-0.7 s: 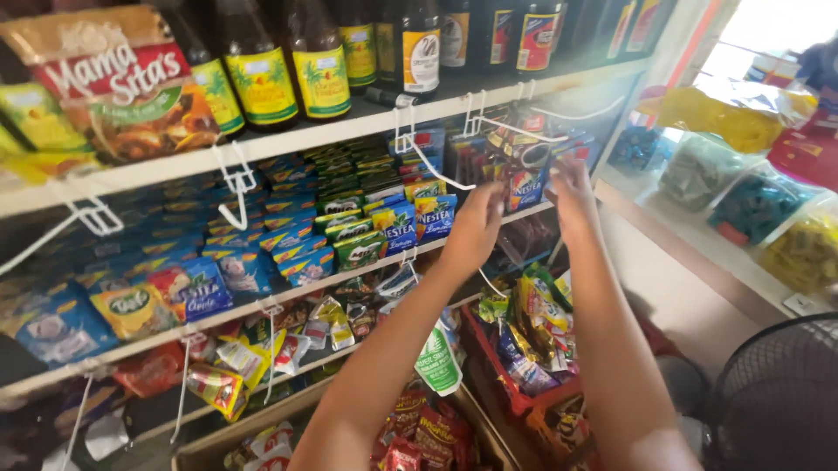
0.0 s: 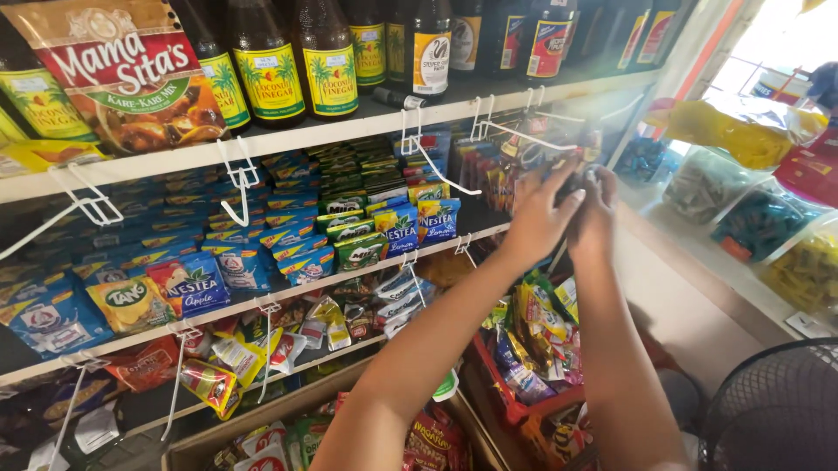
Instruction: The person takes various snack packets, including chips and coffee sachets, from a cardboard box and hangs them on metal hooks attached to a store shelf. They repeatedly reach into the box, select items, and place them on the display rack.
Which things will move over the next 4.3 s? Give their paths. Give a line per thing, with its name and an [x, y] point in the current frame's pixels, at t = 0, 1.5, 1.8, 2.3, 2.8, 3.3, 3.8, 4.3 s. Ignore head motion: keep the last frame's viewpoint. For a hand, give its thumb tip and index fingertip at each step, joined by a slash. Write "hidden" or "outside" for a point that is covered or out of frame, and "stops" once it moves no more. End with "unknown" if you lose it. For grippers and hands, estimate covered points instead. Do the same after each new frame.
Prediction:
dark coffee sachet: [576, 177] [404, 444] [414, 454] [414, 454] [414, 454] [414, 454] [414, 454] hidden
dark coffee sachet: hidden [521, 142] [521, 142] [526, 148] [566, 165] [606, 153] [660, 153] [426, 416]
left hand: [580, 197]/[575, 157] [398, 425]/[384, 392] [449, 309]/[450, 282] [520, 186]/[495, 145] [564, 207]/[543, 155] [604, 216]/[578, 146] [634, 231]/[617, 150] [419, 432]/[400, 396]
right hand: [590, 177]/[593, 169] [430, 424]/[431, 394] [521, 268]/[522, 252] [544, 162]/[571, 139] [578, 165]/[588, 148] [622, 158]/[621, 143] [665, 165]/[676, 142] [444, 421]/[443, 404]

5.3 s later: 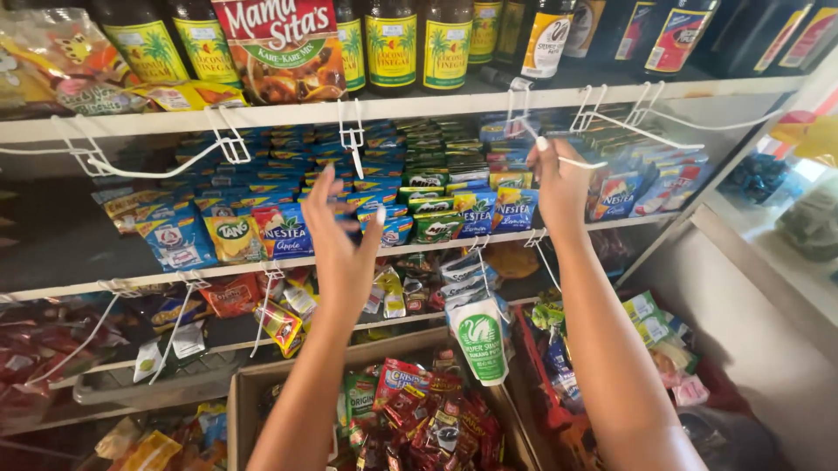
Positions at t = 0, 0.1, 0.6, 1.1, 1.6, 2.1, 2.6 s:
white wire display hook: [529, 130] [538, 127] [592, 123] [604, 121] [603, 124] [590, 110] [590, 115]
left hand: [379, 216]/[329, 169] [382, 196]/[335, 147] [380, 168]/[374, 146] [374, 169]/[369, 151] [373, 172]/[364, 149] stops
right hand: [543, 140]/[532, 162] [552, 132]/[541, 151] [635, 116]/[618, 137] [657, 116]/[643, 129] [614, 154]/[598, 167] [586, 118]/[599, 88] [601, 129]/[601, 121]

